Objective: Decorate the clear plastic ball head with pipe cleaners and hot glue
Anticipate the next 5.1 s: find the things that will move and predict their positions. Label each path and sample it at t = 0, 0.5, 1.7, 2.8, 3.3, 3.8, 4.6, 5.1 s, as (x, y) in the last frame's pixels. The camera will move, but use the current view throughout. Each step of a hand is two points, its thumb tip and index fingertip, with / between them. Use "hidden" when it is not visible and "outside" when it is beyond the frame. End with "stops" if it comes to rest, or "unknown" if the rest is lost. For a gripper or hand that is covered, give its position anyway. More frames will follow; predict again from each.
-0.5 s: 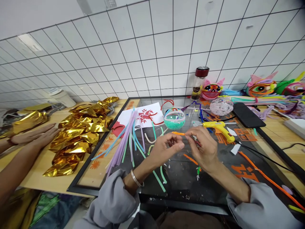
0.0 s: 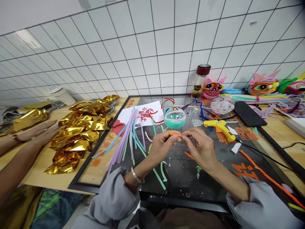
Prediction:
short orange pipe cleaner piece: (175, 134) (176, 134) (181, 136) (188, 130) (187, 131) (186, 132) (185, 134) (184, 135)
left hand: (180, 136)/(181, 139) (178, 136)/(176, 143) (181, 139)/(177, 146) (189, 132)/(189, 137) (191, 134)/(189, 139) (189, 134)/(187, 138) (189, 133)/(185, 136) (187, 133)/(185, 132)
right hand: (185, 137)/(182, 139) (183, 138)/(180, 142) (185, 139)/(184, 144) (200, 126)/(197, 135) (193, 137)/(193, 145) (191, 138)/(192, 146) (189, 140)/(188, 147) (212, 125)/(222, 125)

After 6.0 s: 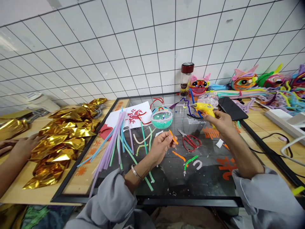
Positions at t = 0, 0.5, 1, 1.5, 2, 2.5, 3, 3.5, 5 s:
short orange pipe cleaner piece: (173, 137) (181, 112) (184, 104) (180, 128) (173, 129) stops
yellow hot glue gun: (206, 111) (207, 116) (229, 103) (211, 106) (200, 113) stops
dark blue pipe cleaner: (193, 99) (190, 103) (192, 112) (192, 123) stops
left hand: (175, 137)/(173, 139) (181, 110)/(179, 111) (186, 105)/(185, 106) (184, 125)/(179, 130) (176, 127)/(173, 129) stops
right hand: (202, 115)/(207, 118) (203, 119)/(206, 121) (220, 105)/(222, 109) (204, 114)/(212, 115) (199, 119)/(210, 122) (200, 119)/(210, 123) (200, 119)/(209, 124) (200, 120)/(209, 124) (202, 120)/(207, 123)

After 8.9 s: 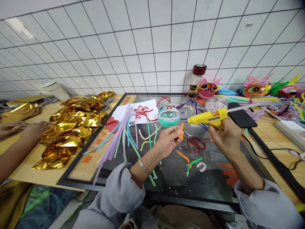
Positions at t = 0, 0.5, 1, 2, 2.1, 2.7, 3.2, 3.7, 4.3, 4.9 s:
short orange pipe cleaner piece: (182, 131) (182, 131) (177, 126) (177, 126) (177, 126) (176, 126) (176, 126) (176, 126) (177, 126) (180, 130)
yellow hot glue gun: (210, 118) (211, 118) (207, 121) (204, 121) (203, 122) (204, 121) (204, 121) (204, 121) (205, 122) (207, 118)
left hand: (185, 130)/(181, 132) (185, 130)/(181, 132) (180, 125)/(178, 125) (180, 125)/(177, 125) (180, 124)/(176, 125) (179, 124)/(175, 125) (178, 124)/(174, 125) (179, 124)/(175, 125) (179, 125)/(176, 125) (183, 129)/(180, 130)
right hand: (212, 125)/(218, 130) (211, 125)/(217, 129) (207, 129)/(213, 130) (204, 130)/(208, 131) (204, 130)/(208, 131) (205, 130)/(210, 132) (205, 130)/(209, 131) (205, 130)/(209, 131) (204, 130)/(209, 131) (204, 127)/(211, 130)

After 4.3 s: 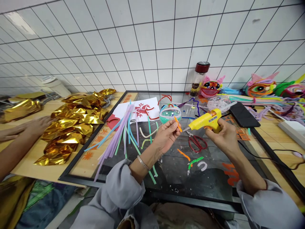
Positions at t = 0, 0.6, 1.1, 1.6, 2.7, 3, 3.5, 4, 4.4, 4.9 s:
short orange pipe cleaner piece: (178, 124) (182, 128) (183, 130) (183, 130) (180, 126) (180, 126) (180, 126) (181, 126) (180, 126) (185, 103)
yellow hot glue gun: (207, 120) (210, 117) (212, 116) (209, 118) (204, 121) (206, 115) (210, 125) (214, 121) stops
left hand: (181, 123)/(177, 123) (185, 127)/(182, 129) (187, 129)/(184, 130) (186, 129)/(184, 130) (182, 125)/(178, 126) (182, 125)/(178, 127) (182, 125)/(177, 126) (182, 125)/(179, 125) (180, 124)/(178, 124) (162, 108)/(158, 109)
right hand: (206, 129)/(211, 130) (206, 125)/(213, 128) (207, 125)/(214, 128) (206, 125)/(214, 129) (202, 126)/(206, 128) (205, 121)/(208, 120) (208, 129)/(212, 131) (188, 126)/(187, 129) (179, 128)/(182, 130) (182, 105)/(185, 107)

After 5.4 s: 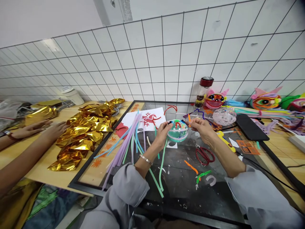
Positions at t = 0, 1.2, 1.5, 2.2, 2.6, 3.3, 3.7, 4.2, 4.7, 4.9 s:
clear plastic ball head with pink ears: (178, 130) (183, 140) stops
short orange pipe cleaner piece: (189, 120) (187, 135) (187, 134) (186, 135) (185, 135) (189, 136) stops
left hand: (174, 123)/(171, 123) (180, 147)/(177, 135) (181, 147)/(178, 136) (180, 147)/(180, 136) (180, 147)/(182, 137) stops
right hand: (188, 122)/(191, 125) (192, 135)/(190, 137) (191, 133)/(190, 136) (190, 134)/(190, 137) (190, 134)/(190, 137) (197, 134)/(196, 136) (193, 135)/(194, 138) stops

